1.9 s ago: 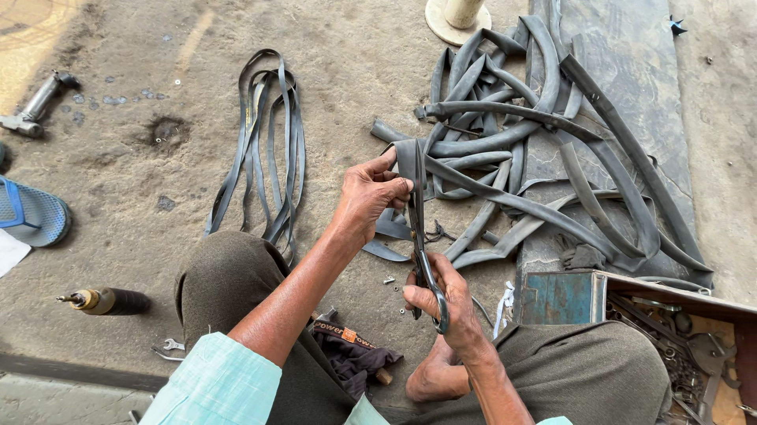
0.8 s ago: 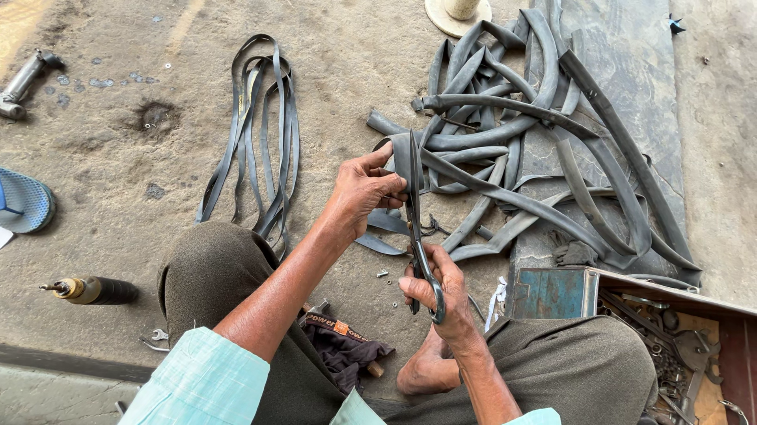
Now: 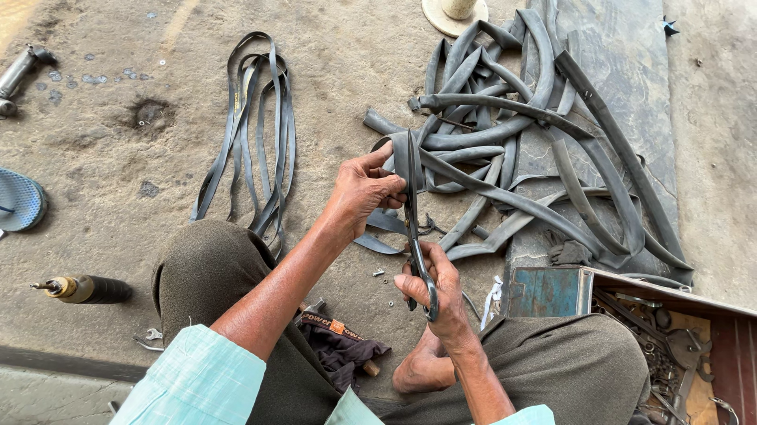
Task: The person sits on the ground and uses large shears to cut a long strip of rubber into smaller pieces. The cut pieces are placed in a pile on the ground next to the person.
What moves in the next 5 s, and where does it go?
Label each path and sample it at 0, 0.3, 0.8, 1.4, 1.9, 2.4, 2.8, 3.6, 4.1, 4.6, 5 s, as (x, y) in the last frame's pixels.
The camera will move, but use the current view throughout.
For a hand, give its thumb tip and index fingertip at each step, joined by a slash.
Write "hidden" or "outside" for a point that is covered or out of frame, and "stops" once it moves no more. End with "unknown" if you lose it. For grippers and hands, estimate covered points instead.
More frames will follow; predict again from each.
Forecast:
large black-handled shears: (413, 229) (412, 230) (411, 231) (403, 234) (422, 232) (470, 187) (462, 183) (479, 178) (481, 176) (493, 187) (444, 263)
long flat grey rubber strip: (400, 158) (399, 158) (397, 158) (388, 160) (395, 169) (426, 213) (422, 214) (425, 226) (425, 232) (426, 195) (408, 166)
left hand: (402, 182)/(390, 146) (402, 181)/(390, 146) (399, 180)/(391, 147) (388, 173)/(393, 150) (390, 179)/(396, 155) (416, 223)/(421, 195) (414, 225)/(419, 199) (416, 207)/(407, 213) (415, 194)/(415, 229) (420, 188)/(428, 173) (405, 161)/(411, 138)
right hand: (398, 279)/(407, 248) (399, 281)/(406, 250) (397, 281)/(407, 251) (390, 285)/(398, 258) (407, 271)/(410, 253) (439, 231)/(459, 200) (432, 231)/(457, 202) (448, 229)/(460, 201) (451, 236)/(464, 200) (463, 245)/(470, 211) (442, 329)/(436, 282)

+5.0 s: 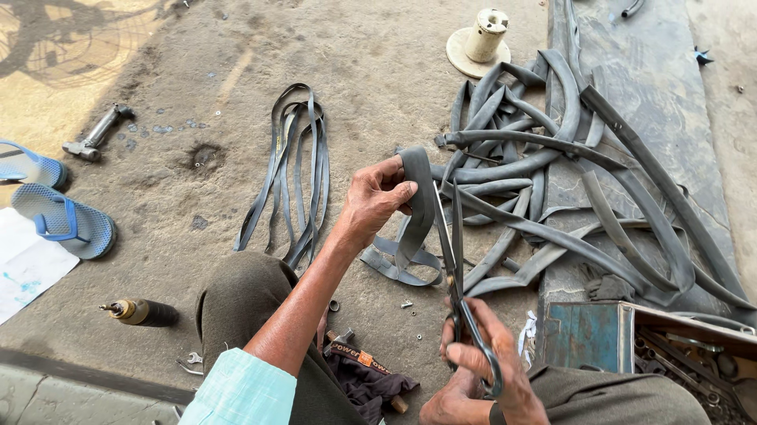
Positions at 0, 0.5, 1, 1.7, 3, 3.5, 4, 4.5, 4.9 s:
large black-handled shears: (455, 283) (437, 284) (429, 280) (434, 263) (432, 264) (423, 270) (429, 262) (428, 261) (423, 267)
long flat grey rubber strip: (418, 191) (414, 182) (404, 178) (420, 203) (420, 208) (404, 194) (416, 201) (414, 198) (408, 200)
left hand: (414, 186)/(420, 166) (412, 192)/(418, 166) (400, 187)/(403, 152) (423, 217)/(422, 184) (420, 218)/(425, 188) (405, 193)/(408, 167) (420, 212)/(424, 176) (416, 210)/(418, 171) (407, 195)/(412, 170)
right hand: (453, 348)/(449, 303) (438, 342)/(437, 302) (432, 341)/(432, 299) (422, 316)/(428, 281) (418, 316)/(428, 285) (408, 323)/(420, 290) (412, 313)/(423, 277) (412, 313)/(424, 284) (407, 319)/(419, 286)

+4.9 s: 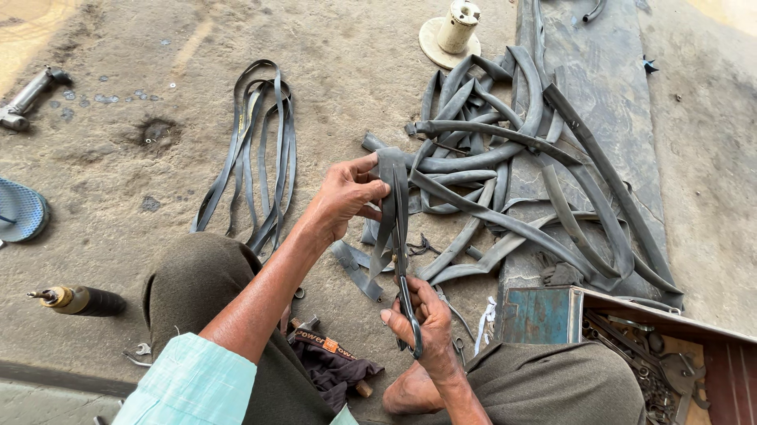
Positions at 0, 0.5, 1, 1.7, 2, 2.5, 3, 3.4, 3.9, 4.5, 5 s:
left hand: (389, 187)/(395, 160) (401, 205)/(406, 166) (397, 197)/(403, 172) (400, 205)/(401, 161) (398, 208)/(402, 164) (399, 218)/(403, 173) (395, 193)/(400, 165) (401, 209)/(403, 170) (399, 209)/(400, 164) (392, 192)/(393, 151) (399, 210)/(399, 165)

